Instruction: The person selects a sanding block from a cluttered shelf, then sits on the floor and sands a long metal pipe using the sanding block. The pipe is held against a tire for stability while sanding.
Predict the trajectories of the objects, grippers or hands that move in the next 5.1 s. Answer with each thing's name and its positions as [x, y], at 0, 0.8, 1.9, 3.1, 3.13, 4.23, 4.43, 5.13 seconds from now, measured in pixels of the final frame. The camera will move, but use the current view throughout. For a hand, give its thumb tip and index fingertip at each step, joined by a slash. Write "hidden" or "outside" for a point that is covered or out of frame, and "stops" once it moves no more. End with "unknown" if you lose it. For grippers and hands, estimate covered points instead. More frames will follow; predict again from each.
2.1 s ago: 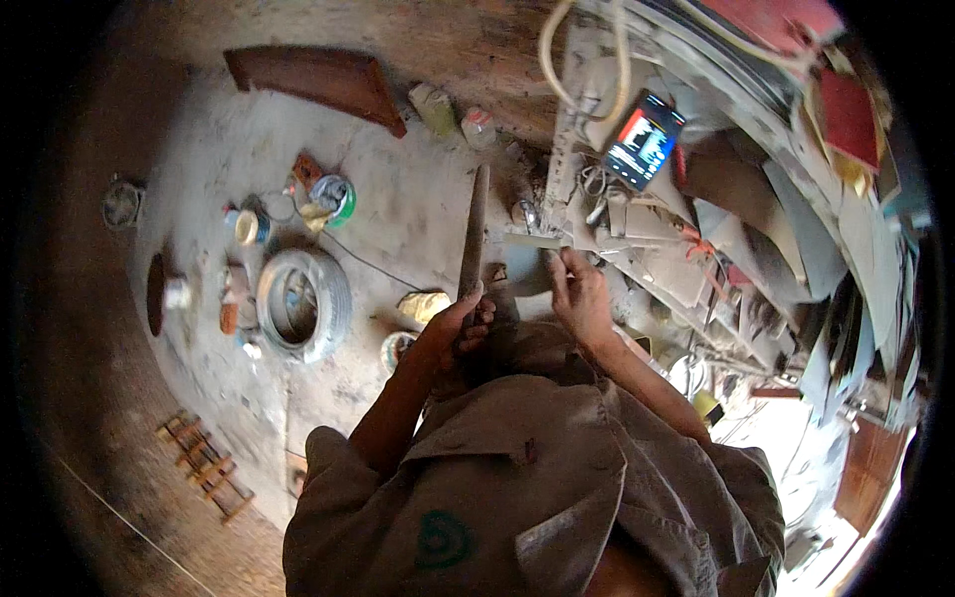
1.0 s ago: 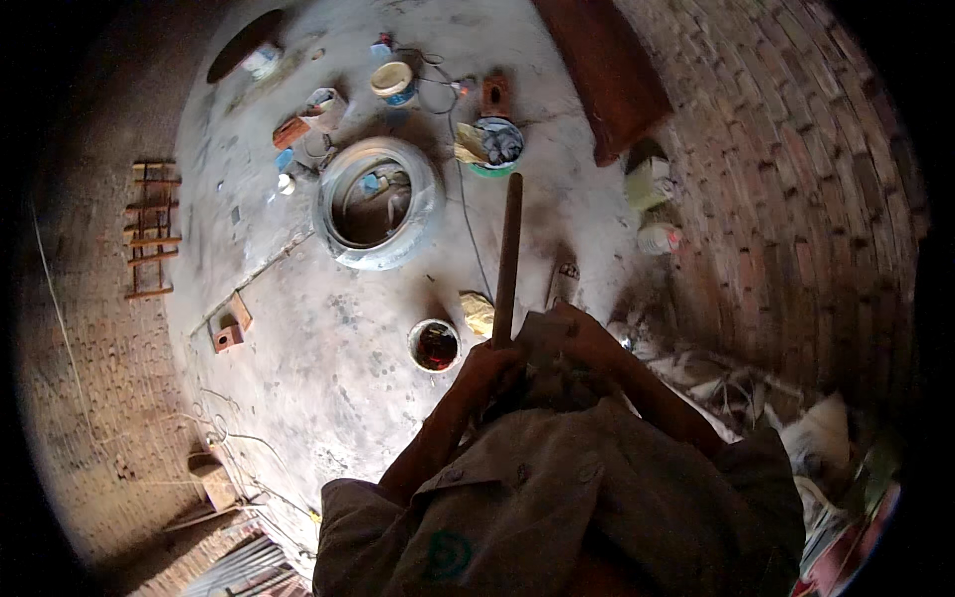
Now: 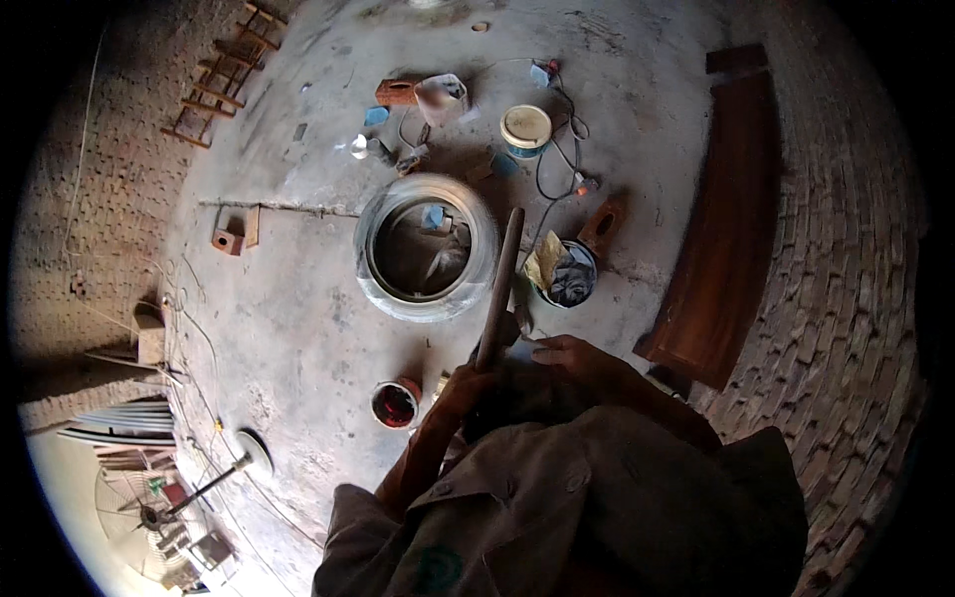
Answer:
long gray-brown pipe: [498, 298] [446, 142] [426, 97] [437, 137] [440, 142] [461, 184] [464, 181] [468, 191]
sandpaper piece: [525, 349] [484, 175] [475, 82] [446, 95] [447, 100] [395, 174] [399, 167] [425, 181]
left hand: [498, 376]/[502, 377] [466, 198]/[464, 208] [481, 96]/[486, 97] [460, 105]/[470, 103] [462, 111]/[472, 111] [482, 176]/[495, 171] [486, 176]/[502, 174] [488, 188]/[503, 196]
right hand: [535, 357]/[522, 356] [486, 161]/[477, 188] [486, 78]/[467, 90] [442, 87]/[449, 105] [441, 93]/[447, 111] [398, 172]/[394, 182] [404, 163]/[398, 174] [436, 181]/[424, 188]

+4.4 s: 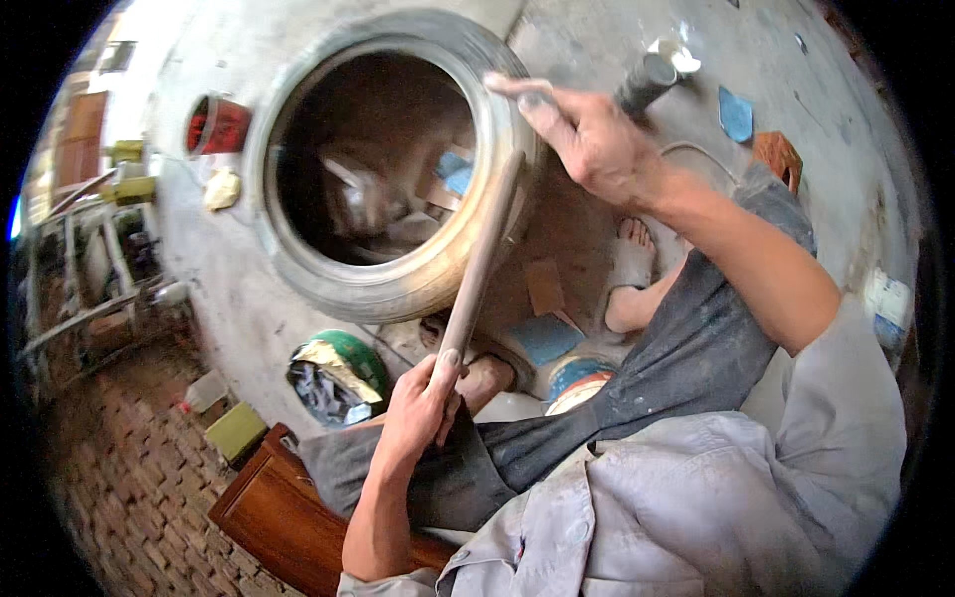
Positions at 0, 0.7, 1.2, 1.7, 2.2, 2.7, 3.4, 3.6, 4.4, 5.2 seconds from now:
long gray-brown pipe: [475, 281] [436, 288] [443, 281] [444, 284] [444, 277] [444, 286] [449, 283] [447, 288] [445, 293] [449, 283]
sandpaper piece: [522, 96] [511, 171] [453, 274] [513, 158] [500, 158] [464, 242] [503, 156] [468, 240] [464, 245] [511, 157]
left hand: [452, 355]/[460, 385] [423, 348]/[410, 367] [430, 355]/[417, 373] [430, 379]/[432, 354] [431, 371]/[432, 341] [430, 375]/[431, 340] [446, 357]/[415, 358] [443, 359]/[414, 363] [453, 368]/[418, 367] [442, 368]/[434, 348]
right hand: [527, 112]/[500, 91] [502, 199]/[486, 166] [469, 296]/[442, 267] [497, 217]/[477, 188] [499, 203]/[477, 170] [484, 276]/[463, 247] [501, 188]/[484, 162] [491, 272]/[457, 244] [484, 287]/[456, 263] [495, 213]/[478, 189]

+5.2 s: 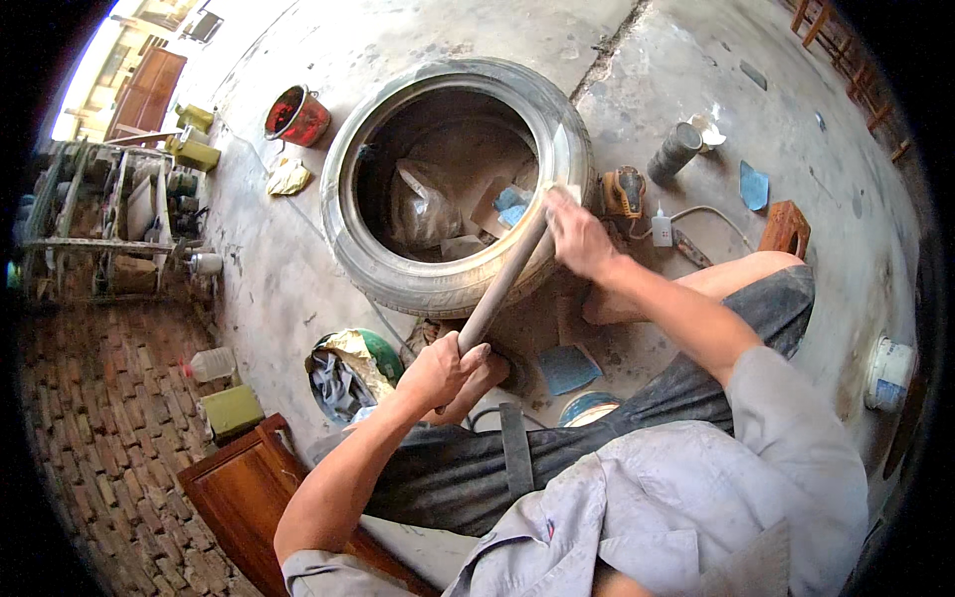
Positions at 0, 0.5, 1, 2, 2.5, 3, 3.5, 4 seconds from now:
sandpaper piece: [563, 196] [521, 246] [526, 241] [506, 282] [548, 202] [506, 280] [564, 193] [562, 194]
left hand: [475, 364]/[469, 348] [489, 354]/[462, 356] [484, 355]/[452, 353] [480, 356]/[450, 357] [490, 350]/[473, 369] [484, 368]/[476, 353] [495, 352]/[468, 356] [491, 362]/[474, 350]
right hand: [544, 239]/[532, 217] [533, 280]/[515, 260] [539, 279]/[517, 260] [530, 302]/[505, 274] [546, 234]/[533, 220] [528, 302]/[502, 278] [558, 241]/[538, 221] [556, 214]/[545, 196]

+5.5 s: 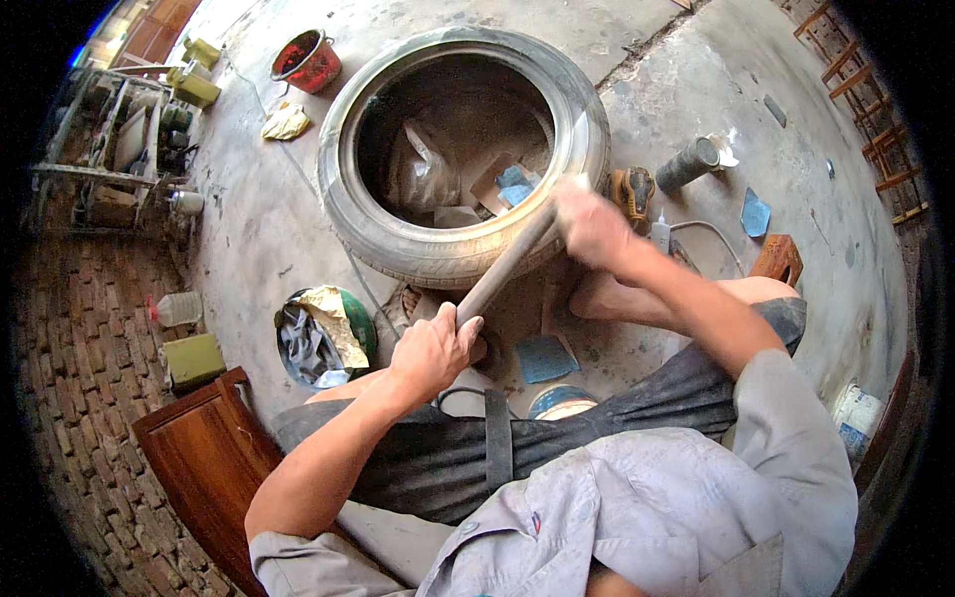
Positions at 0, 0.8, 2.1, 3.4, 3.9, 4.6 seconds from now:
sandpaper piece: [571, 187] [558, 207] [552, 207] [554, 202] [575, 181] [547, 217]
left hand: [474, 335]/[450, 329] [482, 343]/[464, 334] [482, 341]/[460, 331] [474, 324]/[444, 328] [472, 315]/[450, 343] [479, 338]/[451, 337]
right hand: [557, 232]/[544, 214] [551, 250]/[535, 233] [547, 245]/[531, 223] [548, 240]/[536, 212] [570, 204]/[556, 181] [549, 260]/[532, 234]

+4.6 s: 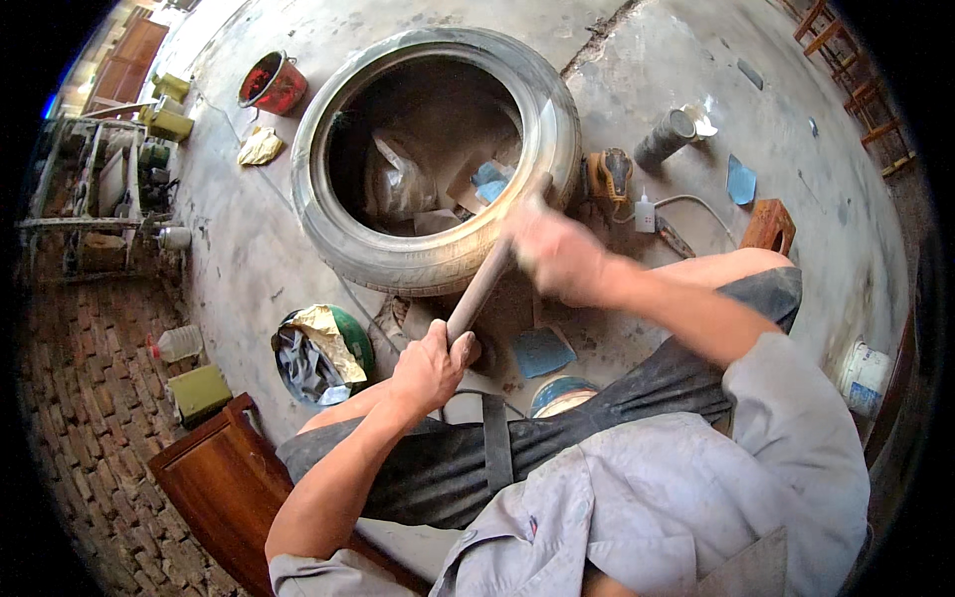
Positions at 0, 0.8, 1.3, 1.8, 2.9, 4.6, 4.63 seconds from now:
sandpaper piece: [525, 212] [556, 169] [542, 184] [538, 210] [538, 199] [503, 252] [492, 277]
left hand: [470, 340]/[444, 342] [469, 334]/[441, 338] [465, 335]/[436, 338] [469, 343]/[444, 344] [475, 327]/[462, 362] [467, 319]/[465, 360] [467, 319]/[467, 360]
right hand: [532, 255]/[512, 231] [546, 225]/[537, 217] [535, 213]/[526, 186] [535, 256]/[513, 224] [534, 249]/[512, 225] [525, 265]/[506, 238] [517, 289]/[496, 262]

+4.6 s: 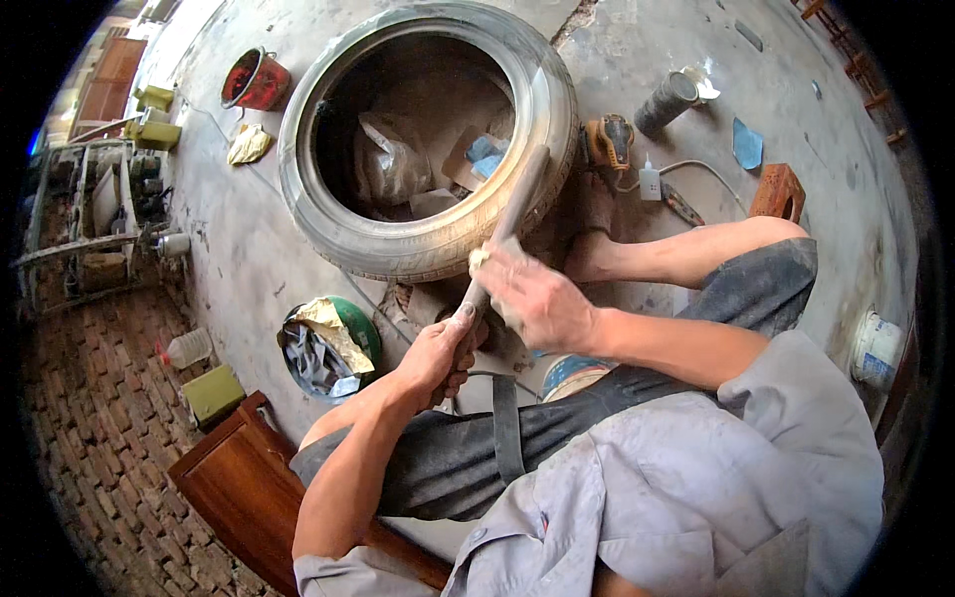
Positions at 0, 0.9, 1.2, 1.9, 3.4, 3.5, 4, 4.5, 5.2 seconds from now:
sandpaper piece: [492, 257] [484, 268] [518, 193] [528, 149] [535, 144] [495, 228] [484, 289] [526, 179] [485, 262]
left hand: [469, 303]/[471, 346] [459, 301]/[473, 344] [456, 294]/[471, 343] [457, 297]/[477, 341] [491, 335]/[474, 346] [488, 337]/[474, 346] [491, 339]/[465, 343] [490, 351]/[469, 369] [497, 348]/[463, 361]
right hand: [520, 269]/[496, 241] [507, 291]/[479, 259] [519, 248]/[497, 214] [531, 206]/[510, 176] [530, 193]/[512, 162] [514, 272]/[487, 239] [507, 299]/[479, 275] [528, 227]/[506, 197] [516, 281]/[485, 252]

